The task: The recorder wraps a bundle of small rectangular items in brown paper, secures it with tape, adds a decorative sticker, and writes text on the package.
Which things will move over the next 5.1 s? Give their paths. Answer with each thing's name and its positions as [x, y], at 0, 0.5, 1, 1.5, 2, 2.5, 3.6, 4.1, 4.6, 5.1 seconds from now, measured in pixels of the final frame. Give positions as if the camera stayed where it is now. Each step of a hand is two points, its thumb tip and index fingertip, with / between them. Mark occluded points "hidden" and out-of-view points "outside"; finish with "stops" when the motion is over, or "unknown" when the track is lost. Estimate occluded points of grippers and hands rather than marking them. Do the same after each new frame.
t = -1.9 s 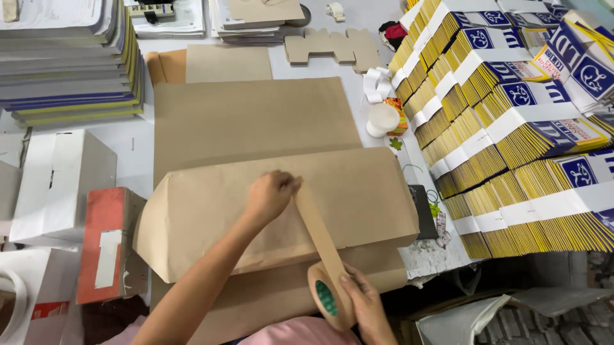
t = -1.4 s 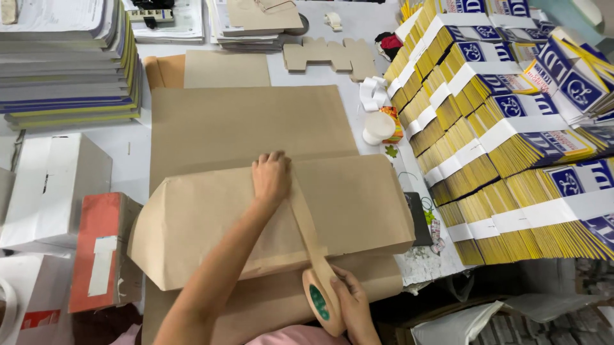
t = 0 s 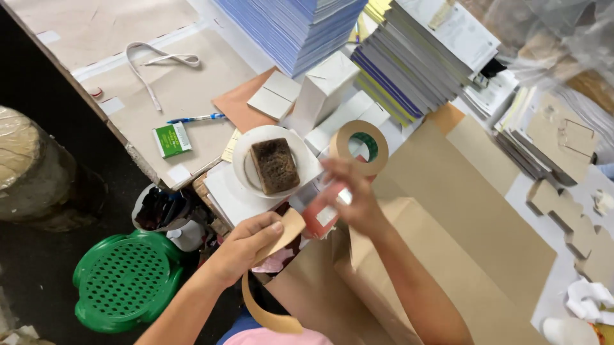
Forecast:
package wrapped in brown paper: [436, 283] [436, 283] [436, 283] [436, 283] [436, 283] [436, 283] [456, 287] [458, 278] [463, 283] [470, 290]
strip of brown paper tape: [251, 283] [283, 127] [285, 142] [279, 145] [316, 188] [430, 272] [437, 264] [437, 264] [438, 264] [387, 258]
left hand: [282, 226]/[288, 236] [266, 160]/[275, 130] [266, 199]/[286, 146] [275, 205]/[298, 164] [274, 204]/[291, 164] [351, 233]/[350, 213] [367, 231]/[347, 216] [375, 224]/[374, 217] [376, 209]/[378, 208] [366, 215]/[375, 222]
right hand: [323, 199]/[322, 171] [302, 171]/[296, 162] [291, 192]/[287, 173] [302, 191]/[299, 182] [381, 220]/[382, 221] [504, 248]/[495, 249] [387, 210]/[392, 213] [384, 207]/[387, 209] [415, 297]/[425, 271] [408, 227]/[413, 215]

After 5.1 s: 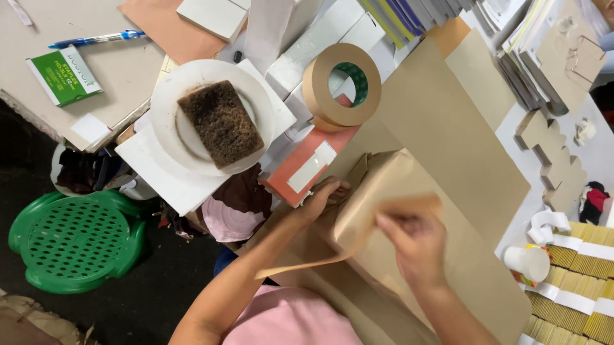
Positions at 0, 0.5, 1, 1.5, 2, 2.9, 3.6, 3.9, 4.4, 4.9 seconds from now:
package wrapped in brown paper: [436, 259] [420, 257] [420, 257] [420, 257] [420, 257] [420, 257] [420, 257] [420, 257] [420, 257] [412, 271]
strip of brown paper tape: [357, 244] [335, 201] [337, 202] [341, 202] [343, 210] [336, 195] hidden hidden hidden hidden
left hand: [337, 183]/[347, 188] [336, 195]/[332, 201] [346, 197]/[337, 194] [350, 193]/[357, 184] [378, 170]/[393, 152] [329, 252]/[327, 214] [345, 273]/[317, 221] [369, 304]/[335, 246] [434, 290]/[447, 253] [447, 307]/[459, 274]
right hand: [386, 222]/[394, 205] [364, 156]/[367, 152] [367, 157]/[370, 157] [371, 156]/[386, 124] [416, 142]/[421, 134] [377, 150]/[378, 156] [401, 264]/[421, 243] [405, 283]/[424, 260] outside [428, 310]/[422, 292]

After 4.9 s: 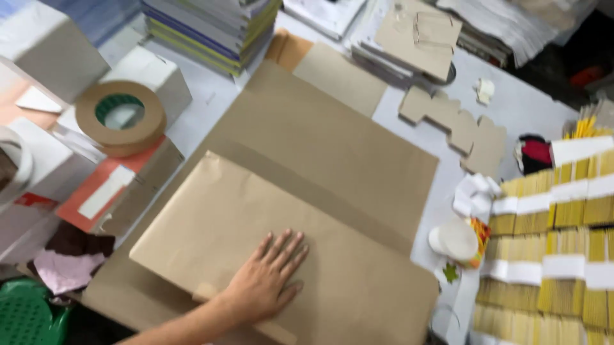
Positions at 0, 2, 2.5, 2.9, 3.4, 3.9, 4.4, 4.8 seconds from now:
package wrapped in brown paper: [283, 268] [328, 267] [325, 268] [324, 275] [287, 260] [283, 253] [277, 248] [260, 241]
left hand: [299, 290]/[302, 249] [408, 242]/[401, 257] [409, 263]/[387, 276] [414, 254]/[400, 269] [419, 302]/[408, 295] [407, 342]/[400, 339] [416, 323]/[422, 314] [389, 284]/[397, 277]

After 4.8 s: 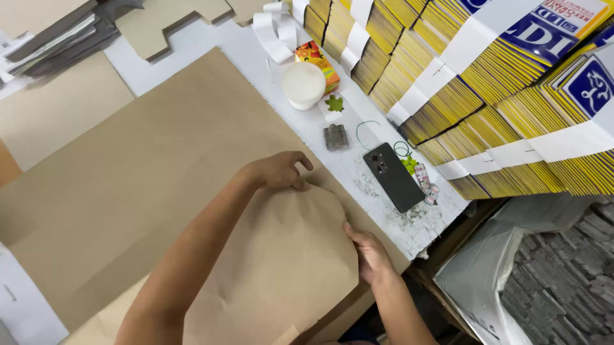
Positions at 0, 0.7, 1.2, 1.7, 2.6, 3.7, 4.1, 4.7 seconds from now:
package wrapped in brown paper: [221, 287] [203, 300] [197, 290] [197, 285] [206, 300] [214, 292] [212, 292] [217, 286]
left hand: [308, 189]/[310, 170] [321, 233]/[305, 234] [330, 241]/[328, 226] [323, 242]/[317, 223] [329, 221]/[323, 209] [327, 227]/[316, 220] [323, 230]/[306, 233] [339, 190]/[331, 190]
right hand: [350, 222]/[338, 223] [336, 231]/[335, 217] [330, 250]/[322, 243] [339, 258]/[326, 235] [349, 255]/[336, 245] [329, 234]/[325, 232] [332, 205]/[314, 201] [348, 229]/[338, 223]

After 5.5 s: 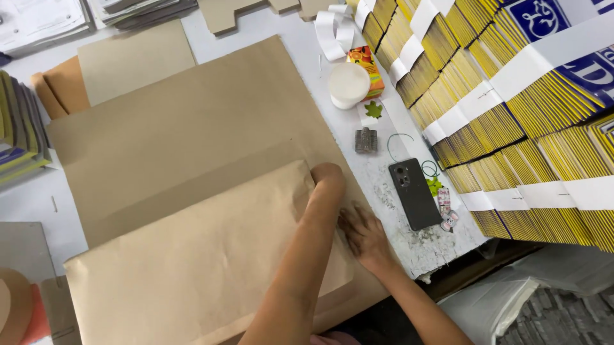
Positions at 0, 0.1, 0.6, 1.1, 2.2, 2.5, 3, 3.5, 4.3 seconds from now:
roll of brown paper tape: [10, 307] [10, 307] [10, 307] [10, 307] outside outside outside [296, 334] outside
package wrapped in brown paper: [211, 261] [211, 260] [222, 264] [185, 272] stops
left hand: [336, 183]/[330, 176] [335, 182]/[332, 176] [341, 172]/[339, 167] [191, 281]/[158, 270] outside outside [133, 344]/[140, 337] [205, 241]/[181, 203] outside
right hand: [352, 235]/[340, 218] [350, 235]/[339, 221] [350, 252]/[342, 233] [329, 288]/[337, 282] [182, 334]/[178, 314] outside outside/[239, 337] [298, 320]/[293, 319] outside

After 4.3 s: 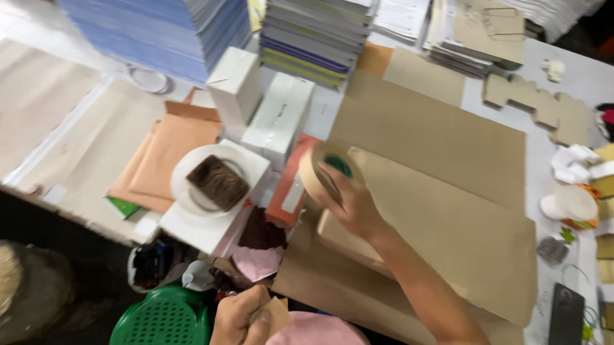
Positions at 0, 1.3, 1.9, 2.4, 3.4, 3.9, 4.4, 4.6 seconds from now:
roll of brown paper tape: [331, 174] [301, 143] [301, 143] [301, 143] [301, 143] [301, 143] [301, 143] hidden
package wrapped in brown paper: [427, 235] [427, 235] [427, 235] [427, 235] [427, 235] [427, 235] [410, 231] [386, 223]
strip of brown paper tape: [276, 314] [166, 129] [216, 171] [212, 174] outside [491, 321] [517, 315] [517, 315]
left hand: [268, 319]/[268, 313] [157, 185]/[144, 150] [229, 234]/[221, 177] [240, 241]/[245, 191] [293, 188]/[296, 186] [501, 268]/[493, 264] [535, 245]/[544, 238] [520, 242]/[521, 235]
right hand: [319, 193]/[323, 164] [229, 199]/[221, 192] [249, 212]/[235, 202] [251, 206]/[245, 201] outside/[613, 342] outside [516, 341]/[507, 342] [501, 300]/[492, 302]

